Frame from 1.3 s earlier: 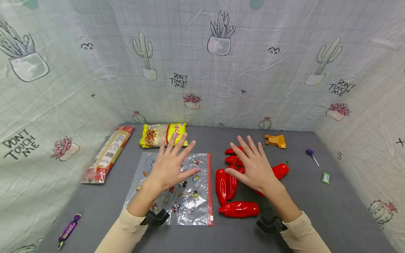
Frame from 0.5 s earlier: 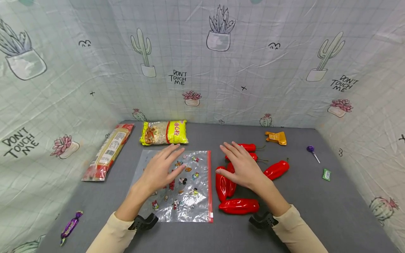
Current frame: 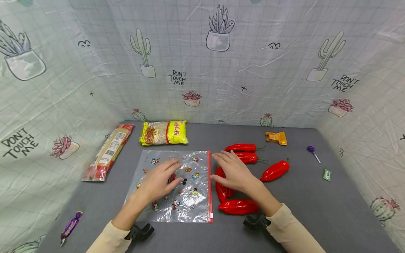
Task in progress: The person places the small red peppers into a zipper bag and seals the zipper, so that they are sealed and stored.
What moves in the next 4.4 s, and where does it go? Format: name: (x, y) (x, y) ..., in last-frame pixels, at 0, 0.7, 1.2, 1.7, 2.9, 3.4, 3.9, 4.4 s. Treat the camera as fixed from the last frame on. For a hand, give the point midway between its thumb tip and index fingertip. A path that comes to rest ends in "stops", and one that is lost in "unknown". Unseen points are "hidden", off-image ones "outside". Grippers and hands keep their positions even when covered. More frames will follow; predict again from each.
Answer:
left hand: (181, 172) (180, 183) (179, 183) (179, 182) (175, 177) (175, 179) (171, 175) (166, 175)
right hand: (211, 167) (208, 173) (207, 173) (204, 169) (204, 169) (201, 169) (204, 182) (202, 183)

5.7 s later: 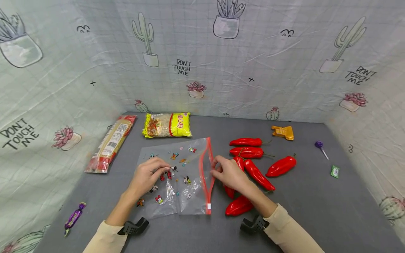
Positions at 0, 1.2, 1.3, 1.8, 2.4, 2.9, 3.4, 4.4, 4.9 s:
red pepper: (240, 206) (240, 206) (240, 206) (245, 207) (239, 182) (216, 170) (198, 164) (189, 171) (189, 171)
right hand: (211, 171) (246, 178) (248, 184) (252, 202) (249, 182) (227, 167) (209, 167) (222, 160) (226, 169)

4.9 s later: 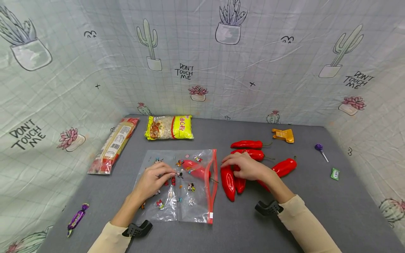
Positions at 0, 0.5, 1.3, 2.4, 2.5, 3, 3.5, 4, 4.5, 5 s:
red pepper: (228, 182) (223, 185) (228, 182) (227, 178) (224, 178) (203, 170) (198, 166) stops
right hand: (227, 170) (224, 175) (231, 176) (236, 182) (232, 182) (209, 177) (208, 172) (218, 164) (229, 161) (232, 161)

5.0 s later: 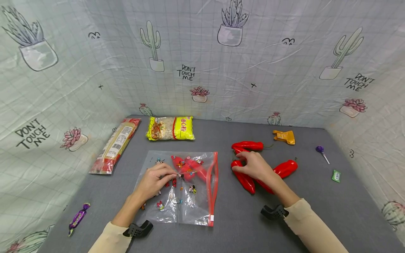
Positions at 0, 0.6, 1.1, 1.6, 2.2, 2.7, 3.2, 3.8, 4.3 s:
red pepper: (244, 179) (242, 177) (234, 171) (232, 170) (221, 171) (207, 176) (196, 177) stops
right hand: (233, 162) (232, 159) (236, 152) (241, 163) (231, 176) (216, 181) (208, 178) (215, 174) (233, 168)

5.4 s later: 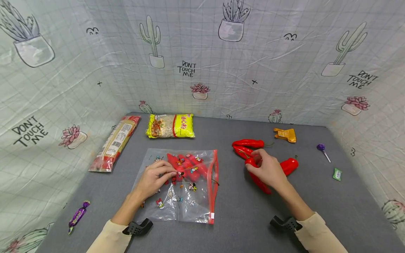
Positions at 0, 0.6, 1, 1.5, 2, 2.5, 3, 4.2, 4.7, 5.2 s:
red pepper: (257, 177) (237, 167) (230, 164) (216, 167) (204, 168) (197, 165) stops
red pepper: (244, 153) (244, 153) (244, 153) (244, 153) (244, 153) (244, 153) (244, 153) (244, 153) (249, 158) (241, 165)
right hand: (248, 160) (245, 158) (240, 162) (226, 171) (214, 173) (207, 173) (211, 170) (255, 157) (258, 160) (252, 167)

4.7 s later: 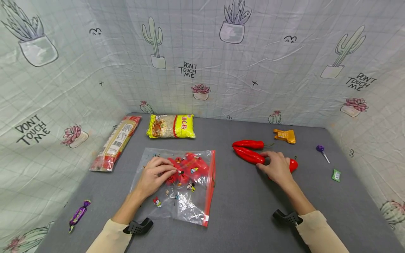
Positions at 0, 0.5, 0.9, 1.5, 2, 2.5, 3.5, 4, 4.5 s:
red pepper: (250, 156) (242, 164) (228, 177) (216, 179) (200, 183) (192, 183) stops
right hand: (258, 160) (252, 167) (238, 177) (226, 179) (210, 186) (205, 186) (233, 158) (252, 144) (258, 146)

